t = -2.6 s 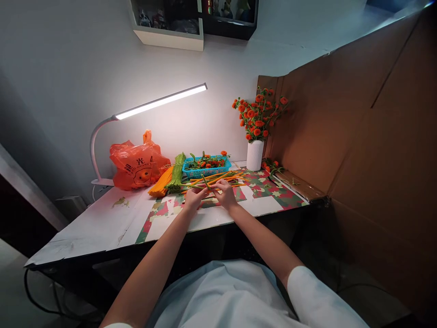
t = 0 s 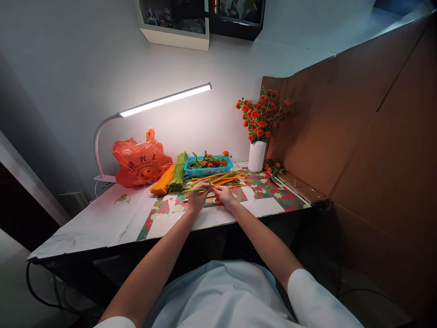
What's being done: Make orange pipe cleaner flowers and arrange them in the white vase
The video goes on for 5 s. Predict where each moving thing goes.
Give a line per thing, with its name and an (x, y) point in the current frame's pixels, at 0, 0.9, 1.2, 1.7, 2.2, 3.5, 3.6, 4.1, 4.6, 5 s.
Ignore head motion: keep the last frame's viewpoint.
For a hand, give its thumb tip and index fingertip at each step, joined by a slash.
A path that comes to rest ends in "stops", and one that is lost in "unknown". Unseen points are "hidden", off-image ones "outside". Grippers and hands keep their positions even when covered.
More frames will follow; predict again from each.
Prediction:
left hand: (212, 186)/(211, 187) (212, 185)/(207, 183) (216, 189)/(209, 189) (216, 195)/(216, 190) (218, 195)/(216, 195) (212, 187)/(211, 188) (212, 187)/(210, 188) (214, 189)/(211, 187) (210, 184)/(210, 189) (210, 184)/(209, 187)
right hand: (208, 186)/(213, 192) (215, 185)/(214, 187) (217, 184)/(215, 183) (214, 190)/(212, 192) (217, 185)/(216, 185) (212, 190)/(215, 187) (213, 188)/(217, 184) (215, 187)/(213, 184) (215, 190)/(211, 190) (215, 190)/(211, 188)

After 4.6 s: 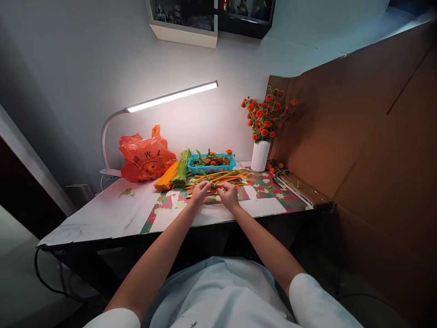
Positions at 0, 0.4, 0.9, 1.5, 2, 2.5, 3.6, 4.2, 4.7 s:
right hand: (218, 188)/(214, 188) (218, 189)/(214, 186) (221, 187)/(220, 188) (220, 185)/(223, 189) (217, 186)/(226, 188) (218, 188)/(214, 189) (214, 183)/(217, 192) (216, 188)/(215, 187) (215, 187)/(214, 190)

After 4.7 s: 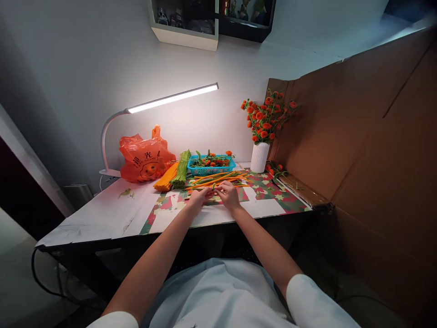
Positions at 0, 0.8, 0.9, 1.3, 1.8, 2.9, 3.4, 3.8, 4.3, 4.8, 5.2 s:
right hand: (215, 188)/(213, 191) (215, 188)/(213, 187) (215, 188)/(216, 186) (221, 184)/(223, 184) (216, 188)/(218, 191) (216, 188)/(218, 189) (217, 188)/(220, 190) (218, 187)/(220, 190) (217, 188)/(218, 189) (218, 188)/(218, 190) (215, 191)/(218, 197)

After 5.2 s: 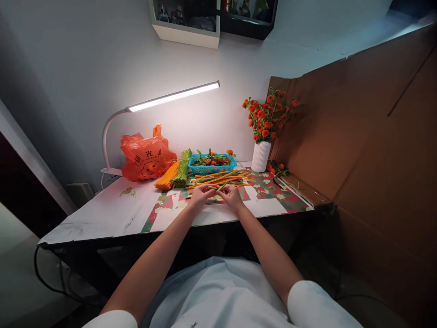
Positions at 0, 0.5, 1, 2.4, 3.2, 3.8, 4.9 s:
left hand: (218, 190)/(217, 186) (219, 189)/(215, 187) (218, 188)/(215, 188) (219, 188)/(213, 193) (216, 189)/(212, 192) (213, 185)/(209, 191) (216, 187)/(213, 189)
right hand: (216, 190)/(220, 196) (219, 187)/(217, 185) (220, 190)/(216, 189) (218, 184)/(224, 187) (219, 189)/(218, 190) (214, 184)/(218, 187) (220, 189)/(221, 192)

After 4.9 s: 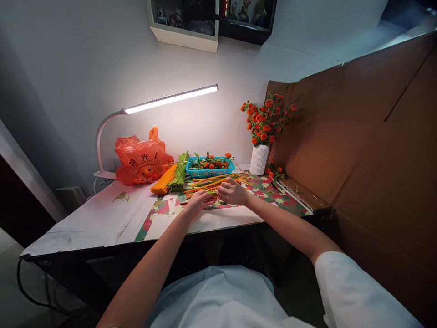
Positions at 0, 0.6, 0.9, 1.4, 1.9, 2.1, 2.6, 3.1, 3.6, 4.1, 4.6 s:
right hand: (218, 194)/(219, 197) (216, 191)/(217, 194) (214, 187)/(218, 192) (214, 188)/(217, 193) (213, 187)/(216, 195) (216, 183)/(217, 194) (214, 188)/(218, 196) (213, 187)/(218, 199) (215, 185)/(216, 197) (213, 190)/(213, 187) (216, 190)/(216, 191)

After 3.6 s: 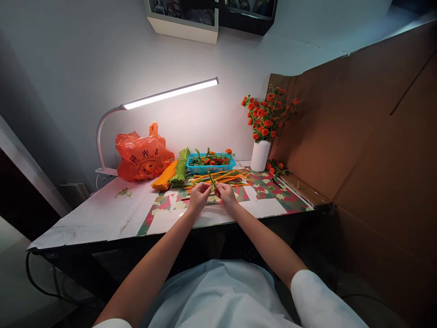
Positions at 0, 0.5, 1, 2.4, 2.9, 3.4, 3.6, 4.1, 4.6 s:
right hand: (216, 181)/(217, 192) (213, 186)/(214, 183) (217, 185)/(217, 186) (219, 185)/(222, 190) (220, 187)/(221, 187) (217, 190)/(216, 189) (216, 192)/(212, 189) (217, 189)/(218, 191) (219, 190)/(218, 191)

